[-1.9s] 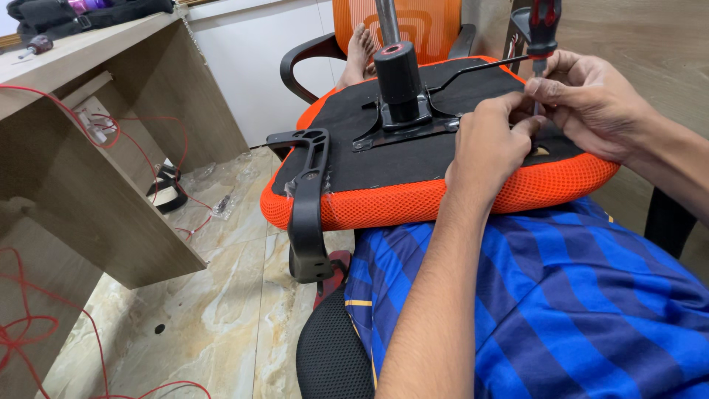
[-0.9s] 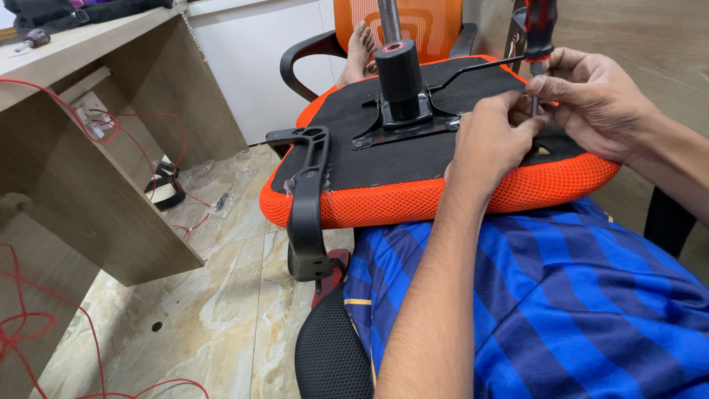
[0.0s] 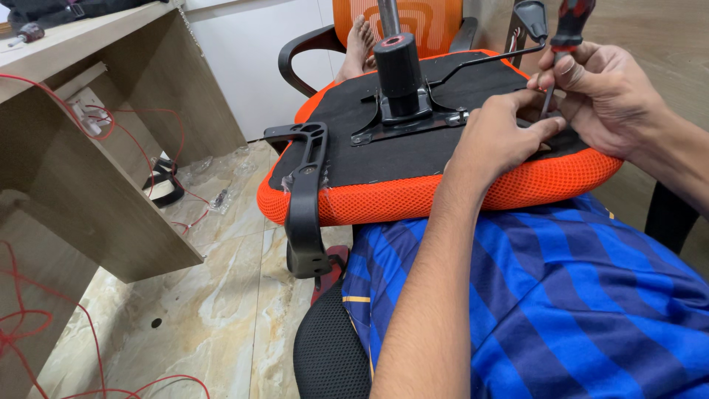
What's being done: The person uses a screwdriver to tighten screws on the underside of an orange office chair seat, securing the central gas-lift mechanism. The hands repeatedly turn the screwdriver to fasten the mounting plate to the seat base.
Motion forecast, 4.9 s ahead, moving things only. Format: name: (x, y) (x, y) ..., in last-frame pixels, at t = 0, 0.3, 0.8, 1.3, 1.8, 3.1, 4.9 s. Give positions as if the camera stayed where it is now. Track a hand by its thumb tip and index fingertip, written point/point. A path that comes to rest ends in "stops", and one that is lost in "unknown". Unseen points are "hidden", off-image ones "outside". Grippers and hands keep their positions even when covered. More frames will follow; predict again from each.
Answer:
red and black screwdriver: (563, 51) (559, 50) (562, 50) (575, 49) (554, 54) (552, 75) hidden
left hand: (558, 125)/(548, 110) (549, 122)/(546, 104) (551, 117)/(550, 105) (556, 109)/(551, 100) (542, 110)/(550, 115) (551, 116)/(546, 107) (464, 107)/(469, 110)
right hand: (562, 61)/(552, 65) (562, 59)/(549, 65) (588, 47)/(559, 53) (607, 17)/(577, 38) (575, 28)/(554, 35) (534, 11)/(569, 27) unknown

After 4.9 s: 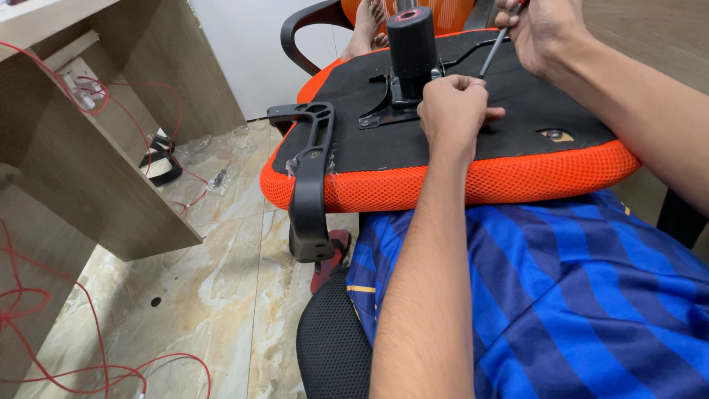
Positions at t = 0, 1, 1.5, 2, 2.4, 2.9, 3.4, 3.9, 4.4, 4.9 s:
red and black screwdriver: hidden outside (470, 3) (483, 11) (501, 11) (486, 13) (484, 17) (487, 18) (473, 21) (479, 21)
left hand: (483, 88)/(487, 92) (495, 95)/(481, 69) (481, 84)/(474, 77) (486, 84)/(475, 79) (488, 94)/(475, 79) (485, 85)/(475, 76) (493, 85)/(474, 78) (480, 90)/(475, 75) stops

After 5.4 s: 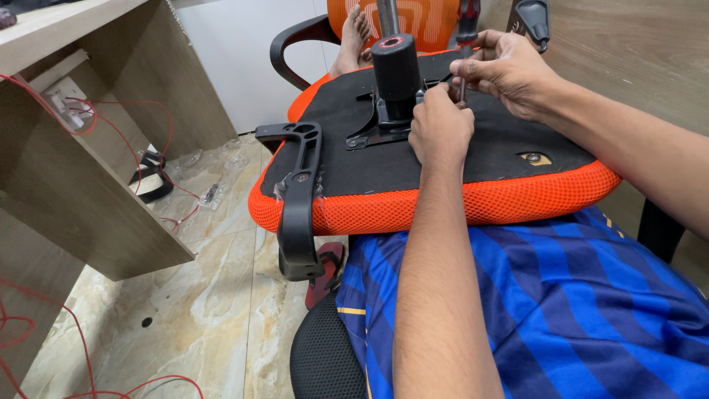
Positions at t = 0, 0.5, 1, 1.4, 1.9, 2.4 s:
right hand: (458, 64)/(458, 48) (464, 63)/(467, 59) (460, 67)/(456, 70) (458, 67)/(455, 68) (457, 70)/(460, 71) (454, 73)/(464, 72)

